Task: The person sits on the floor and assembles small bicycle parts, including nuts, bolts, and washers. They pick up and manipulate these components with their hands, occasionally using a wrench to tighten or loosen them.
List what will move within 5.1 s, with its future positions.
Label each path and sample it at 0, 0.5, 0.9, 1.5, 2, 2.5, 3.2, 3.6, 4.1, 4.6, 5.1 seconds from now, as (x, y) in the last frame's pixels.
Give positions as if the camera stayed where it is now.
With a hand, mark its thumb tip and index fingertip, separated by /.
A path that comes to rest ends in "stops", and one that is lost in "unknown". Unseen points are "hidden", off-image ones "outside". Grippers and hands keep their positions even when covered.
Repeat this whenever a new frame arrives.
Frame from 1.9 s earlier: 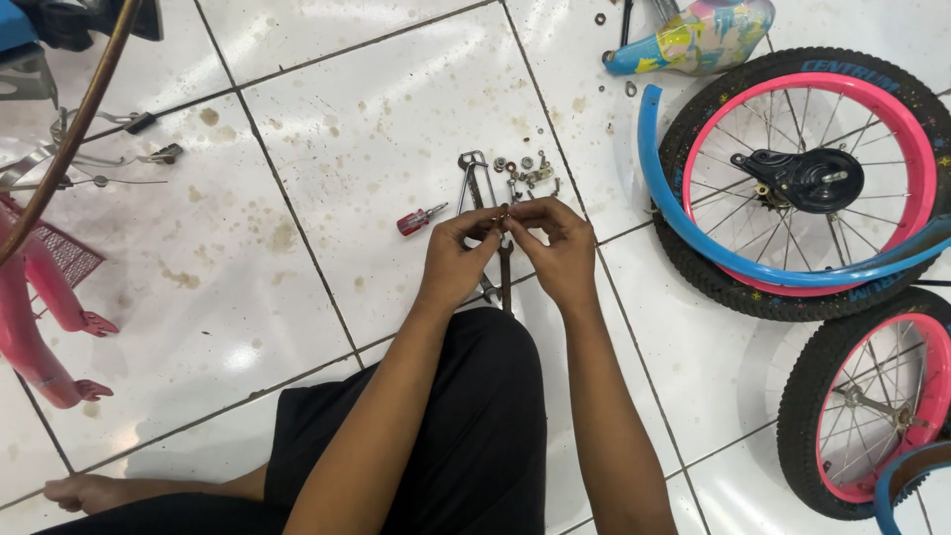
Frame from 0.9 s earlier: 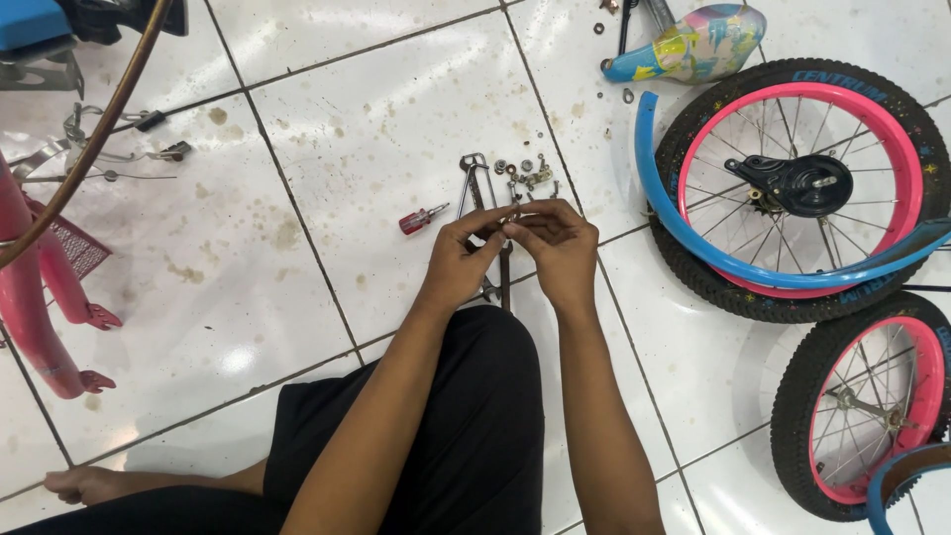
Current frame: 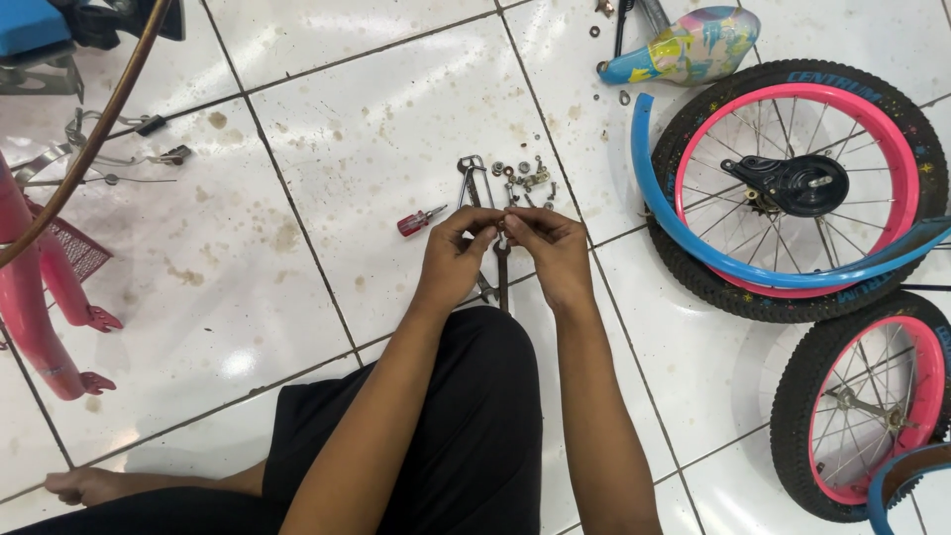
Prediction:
rusty slotted metal bracket: (496, 221) (494, 222) (483, 222) (470, 219) (447, 224) (238, 286) (174, 366) (187, 352) (178, 349) (166, 350) (163, 352)
short metal bolt: hidden (509, 219) (531, 225) (508, 223) (454, 219) (251, 286) (184, 371) (190, 359) (185, 357) (173, 360) (167, 362)
left hand: (494, 226)/(506, 212) (496, 228)/(507, 214) (484, 222)/(489, 210) (481, 219)/(480, 202) (452, 228)/(451, 213) (230, 293)/(236, 270) (142, 373)/(153, 347) (158, 370)/(168, 359) (175, 379)/(177, 364) (179, 365)/(180, 343) (176, 365)/(169, 345)
right hand: (503, 219)/(507, 209) (499, 226)/(510, 212) (532, 227)/(540, 216) (507, 227)/(519, 208) (452, 225)/(463, 201) (259, 294)/(264, 258) (194, 364)/(190, 343) (207, 350)/(204, 329) (200, 351)/(202, 328) (171, 369)/(165, 364) (161, 368)/(162, 369)

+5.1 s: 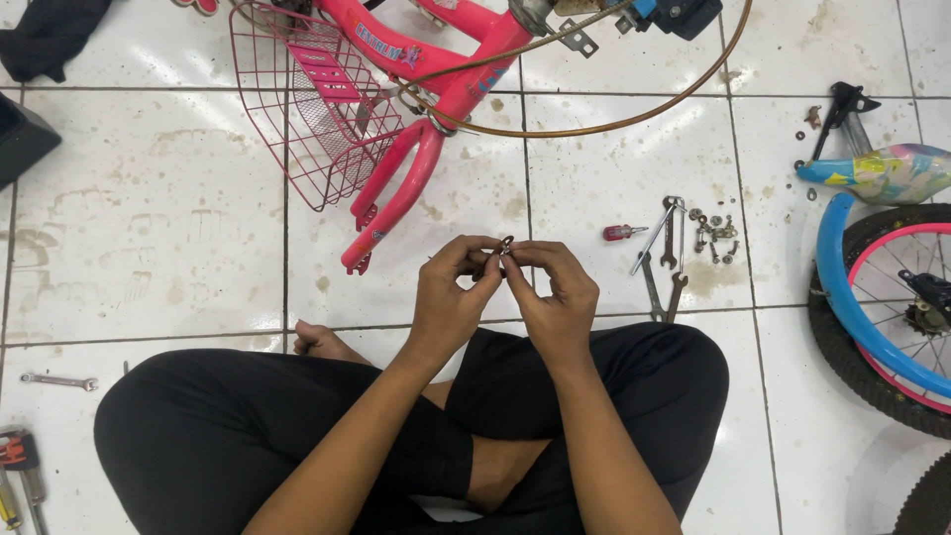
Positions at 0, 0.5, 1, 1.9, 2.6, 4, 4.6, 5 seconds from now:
rusty slotted metal bracket: (504, 245) (510, 248) (537, 240) (710, 253) (663, 258) (587, 225) (485, 257) (487, 258)
small silver nut: hidden hidden hidden hidden hidden (592, 237) (486, 264) (488, 265)
short metal bolt: (502, 254) (506, 255) (533, 247) (703, 261) hidden (576, 233) hidden hidden
left hand: (497, 260)/(501, 243) (504, 260)/(509, 244) (527, 255)/(534, 239) (703, 265)/(709, 258) (668, 267)/(670, 259) (577, 240)/(579, 225) (479, 274)/(481, 253) (479, 275)/(480, 257)
right hand: (502, 256)/(512, 255) (507, 255)/(516, 245) (533, 251)/(543, 241) (734, 280)/(744, 271) (713, 240)/(720, 235) (583, 244)/(602, 232) (484, 267)/(498, 266) (483, 273)/(495, 265)

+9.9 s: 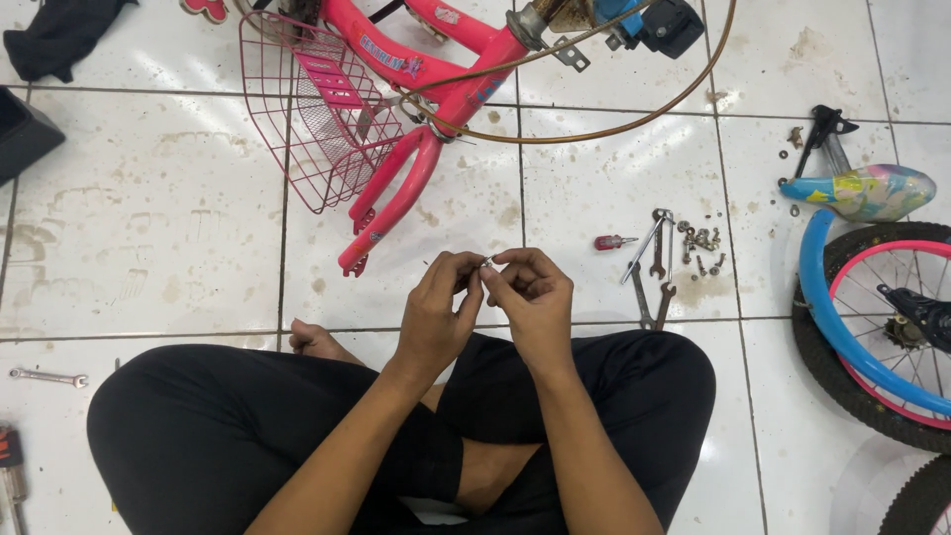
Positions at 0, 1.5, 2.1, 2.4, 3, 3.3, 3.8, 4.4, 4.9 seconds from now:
rusty slotted metal bracket: (487, 262) (487, 262) (482, 260) (482, 259) (469, 247) (472, 250) (471, 249) (483, 252) (633, 266)
left hand: (476, 274)/(480, 260) (474, 274)/(477, 261) (471, 273)/(476, 259) (473, 272)/(477, 258) (462, 259)/(464, 247) (468, 260)/(469, 251) (464, 260)/(467, 249) (476, 263)/(479, 253) (627, 272)/(627, 264)
right hand: (483, 270)/(490, 263) (479, 277)/(486, 269) (482, 268)/(477, 272) (484, 262)/(476, 273) (546, 264)/(549, 258) (505, 333)/(507, 325) (490, 345)/(490, 341) (508, 298)/(508, 292) (666, 267)/(665, 263)

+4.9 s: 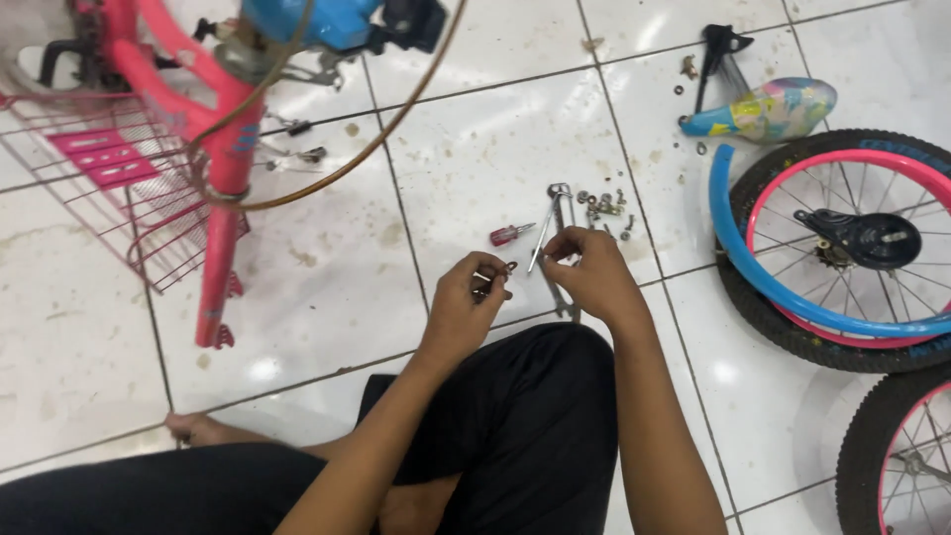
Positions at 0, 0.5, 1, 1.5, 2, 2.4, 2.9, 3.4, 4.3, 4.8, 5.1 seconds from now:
rusty slotted metal bracket: (508, 269) (581, 245) (564, 244) (561, 241) (540, 219) (482, 204) (430, 212) (418, 221) stops
left hand: (502, 278)/(504, 267) (577, 253)/(577, 246) (564, 248)/(564, 241) (567, 243)/(566, 238) (544, 225)/(540, 223) (488, 211)/(482, 207) (428, 222)/(430, 214) (422, 233)/(426, 222) (418, 226)/(425, 215) (420, 233)/(416, 233) (430, 239)/(426, 229)
right hand: (544, 262)/(547, 254) (593, 257)/(597, 252) (596, 218)/(593, 210) (593, 219)/(599, 216) (587, 215)/(596, 206) (500, 196)/(503, 186) (444, 204)/(448, 198) (434, 216)/(440, 206) stops

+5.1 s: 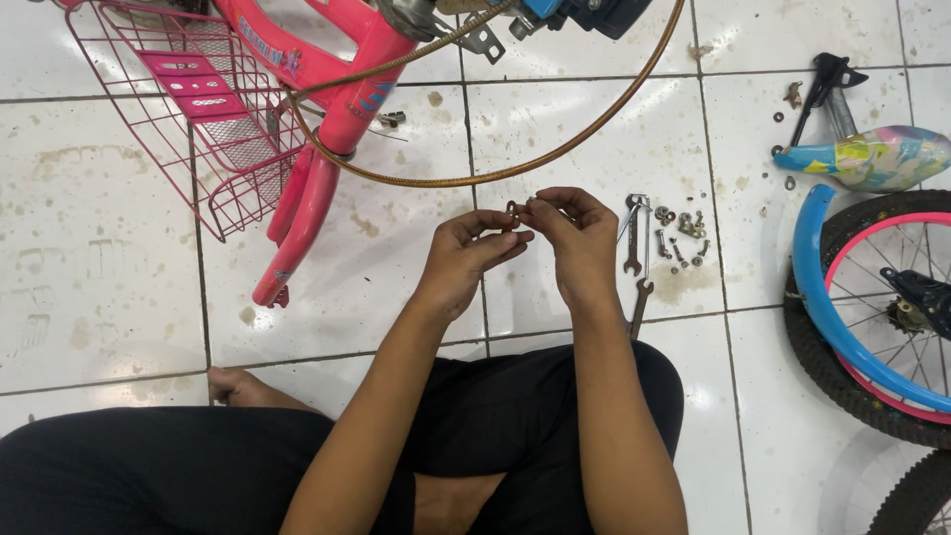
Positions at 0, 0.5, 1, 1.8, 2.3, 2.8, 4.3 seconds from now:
rusty slotted metal bracket: (513, 213) (503, 219) (496, 214) (490, 210) (488, 214) (507, 216) (528, 239)
small silver nut: (526, 210) (528, 214) (534, 220) (506, 231) (505, 229) (536, 232) hidden
left hand: (517, 235)/(512, 224) (513, 235)/(497, 216) (499, 217)/(508, 212) (501, 215)/(500, 210) (502, 216)/(497, 211) (512, 214)/(510, 214) (542, 240)/(531, 239)
right hand: (532, 208)/(536, 198) (533, 206)/(538, 198) (534, 220)/(536, 212) (505, 232)/(503, 223) (508, 233)/(507, 212) (538, 238)/(538, 211) (664, 273)/(677, 260)

